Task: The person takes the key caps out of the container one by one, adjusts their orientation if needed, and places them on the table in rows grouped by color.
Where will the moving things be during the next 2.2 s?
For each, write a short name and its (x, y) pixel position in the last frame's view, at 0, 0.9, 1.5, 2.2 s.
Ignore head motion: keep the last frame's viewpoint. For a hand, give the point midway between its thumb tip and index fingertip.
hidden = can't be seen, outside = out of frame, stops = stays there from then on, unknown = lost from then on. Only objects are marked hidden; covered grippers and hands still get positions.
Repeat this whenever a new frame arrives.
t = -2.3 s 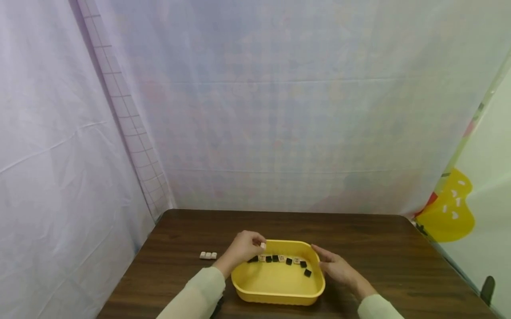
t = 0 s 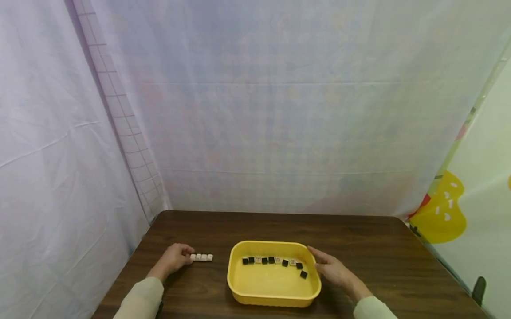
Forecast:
left hand: (202, 255) (200, 247) (222, 231) (252, 227)

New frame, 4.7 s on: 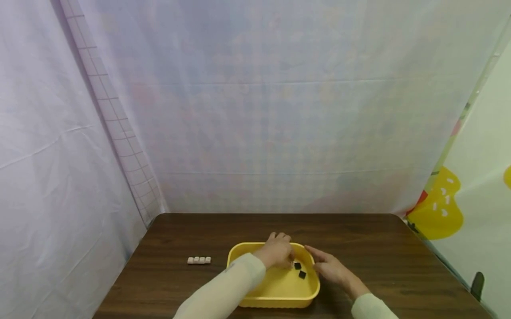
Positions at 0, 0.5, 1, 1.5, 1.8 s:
white key cap: (291, 263) (291, 262) (291, 257) (287, 248) (284, 244)
left hand: (299, 262) (300, 262) (298, 255) (297, 247) (296, 244)

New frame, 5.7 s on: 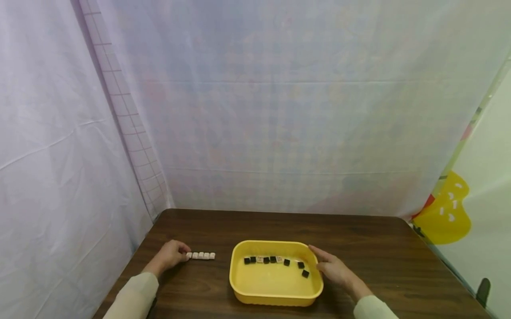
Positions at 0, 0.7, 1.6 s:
left hand: (199, 253) (198, 249) (248, 212)

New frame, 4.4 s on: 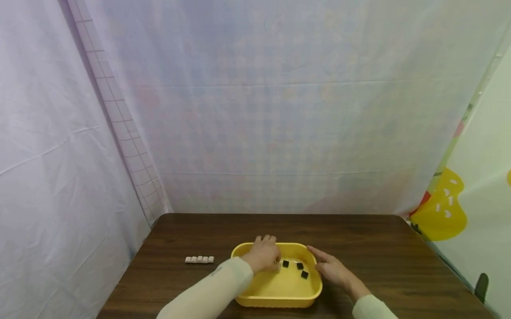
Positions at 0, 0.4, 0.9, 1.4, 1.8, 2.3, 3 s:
white key cap: (279, 264) (278, 261) (280, 255) (281, 251) (280, 248) (276, 244) (252, 232)
left hand: (286, 264) (285, 259) (284, 254) (285, 249) (287, 245) (284, 244) (261, 230)

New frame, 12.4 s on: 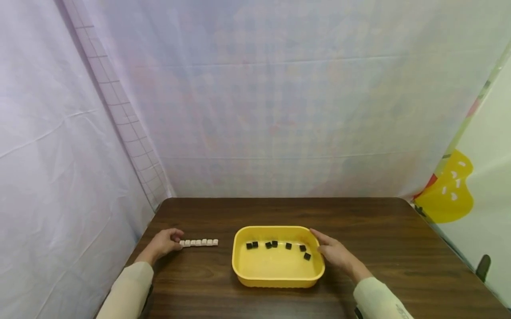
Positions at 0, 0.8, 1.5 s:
left hand: (192, 240) (196, 225) (225, 211)

